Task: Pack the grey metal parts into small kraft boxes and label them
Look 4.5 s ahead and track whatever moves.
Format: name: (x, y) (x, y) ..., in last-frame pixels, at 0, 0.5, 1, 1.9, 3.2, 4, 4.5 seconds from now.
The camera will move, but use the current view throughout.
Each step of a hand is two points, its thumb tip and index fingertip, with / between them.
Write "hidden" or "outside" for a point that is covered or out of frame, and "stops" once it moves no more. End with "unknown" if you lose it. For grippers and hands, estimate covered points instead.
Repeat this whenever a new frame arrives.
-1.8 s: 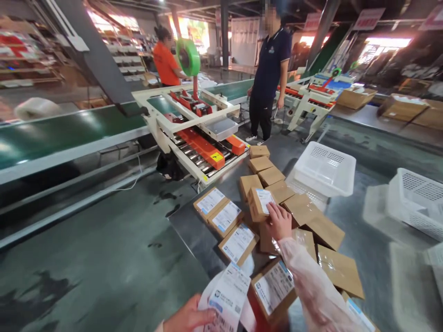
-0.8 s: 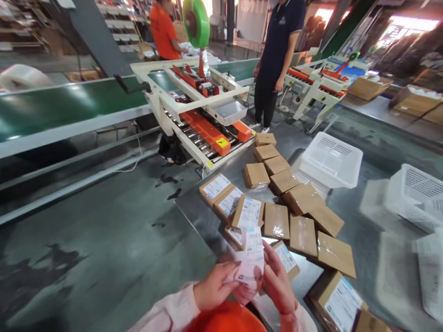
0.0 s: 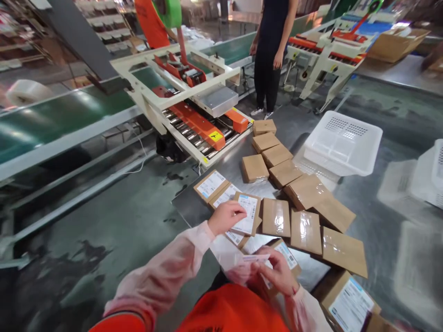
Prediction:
strip of shipping labels: (248, 265) (246, 267) (241, 265) (230, 237) (229, 247) stops
left hand: (244, 214)/(245, 218) (249, 233)/(246, 238) (246, 233)/(246, 236) (235, 214)/(238, 219) (242, 224)/(232, 204) stops
right hand: (254, 261)/(255, 264) (252, 260)/(252, 263) (251, 254)/(250, 256) (260, 215)/(254, 222) (251, 197)/(252, 201) (248, 198)/(248, 201) (247, 198)/(264, 190)

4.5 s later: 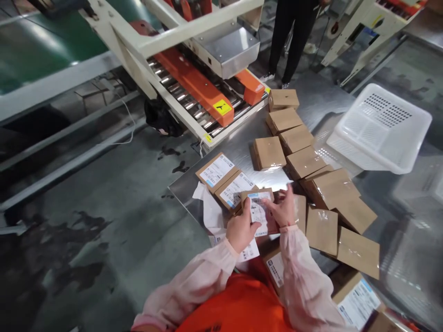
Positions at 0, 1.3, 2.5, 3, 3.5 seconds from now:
strip of shipping labels: (244, 249) (243, 250) (242, 250) (242, 249) (197, 270)
small kraft box: (259, 211) (258, 210) (258, 210) (259, 211) (230, 177)
left hand: (256, 223)/(246, 197) (256, 223)/(246, 197) (259, 229)/(246, 198) (260, 226)/(248, 197) (190, 248)/(194, 238)
right hand: (263, 194)/(282, 184) (272, 206)/(270, 206) (270, 193)/(269, 202) (265, 199)/(266, 200) (231, 212)/(238, 202)

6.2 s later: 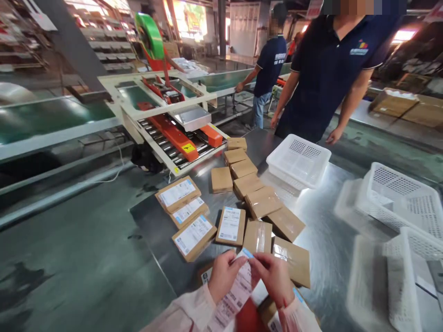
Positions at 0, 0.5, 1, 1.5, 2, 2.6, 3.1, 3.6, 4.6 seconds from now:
strip of shipping labels: (234, 293) (228, 232) (215, 217) (220, 228) (238, 299) (247, 293) (226, 313) (263, 313) outside
left hand: (247, 255)/(235, 267) (230, 243)/(236, 238) (223, 216)/(227, 211) (217, 246)/(222, 246) (254, 261)/(247, 271) (260, 286)/(260, 281) outside unknown
right hand: (249, 256)/(249, 265) (272, 201)/(274, 207) (276, 195)/(289, 194) (236, 236)/(232, 222) (255, 260)/(252, 262) (258, 223)/(259, 221) (240, 248)/(241, 229) (263, 314)/(256, 304) (296, 318)/(297, 330)

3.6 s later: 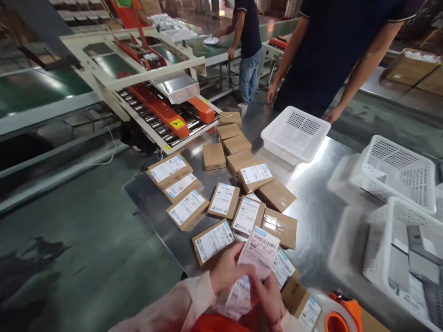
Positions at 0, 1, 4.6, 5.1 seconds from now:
strip of shipping labels: (251, 267) (267, 293) hidden (269, 276)
right hand: (249, 268)/(245, 261) (278, 270)/(279, 279) unknown

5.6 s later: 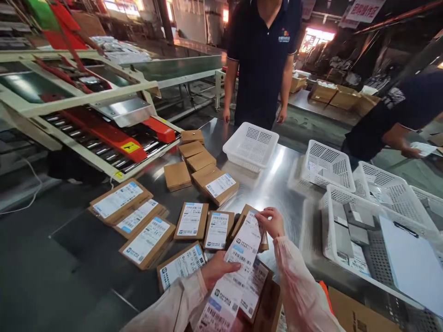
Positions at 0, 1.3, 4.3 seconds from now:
strip of shipping labels: (232, 281) (63, 212) (144, 210)
small kraft box: (220, 186) (212, 197) (197, 197)
left hand: (243, 267)/(245, 263) (72, 208)/(87, 213) unknown
right hand: (256, 214)/(256, 215) (207, 217)/(211, 183) (162, 188)/(170, 192)

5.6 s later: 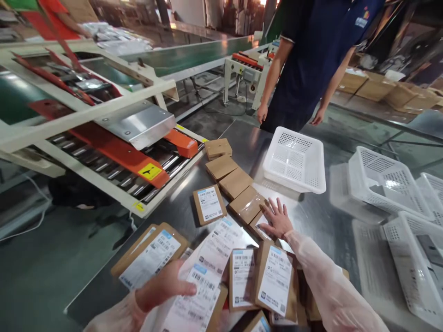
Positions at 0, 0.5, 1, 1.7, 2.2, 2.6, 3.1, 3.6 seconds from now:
strip of shipping labels: (202, 277) (210, 307) (210, 279) (178, 248) (149, 220) (186, 229) (213, 215) (217, 206)
right hand: (260, 220)/(263, 205) (230, 267)/(232, 257) (252, 210)/(253, 213) (244, 196)/(253, 184) (177, 222)/(181, 215) (223, 185)/(229, 190) (238, 176)/(241, 180) (246, 175)/(249, 177)

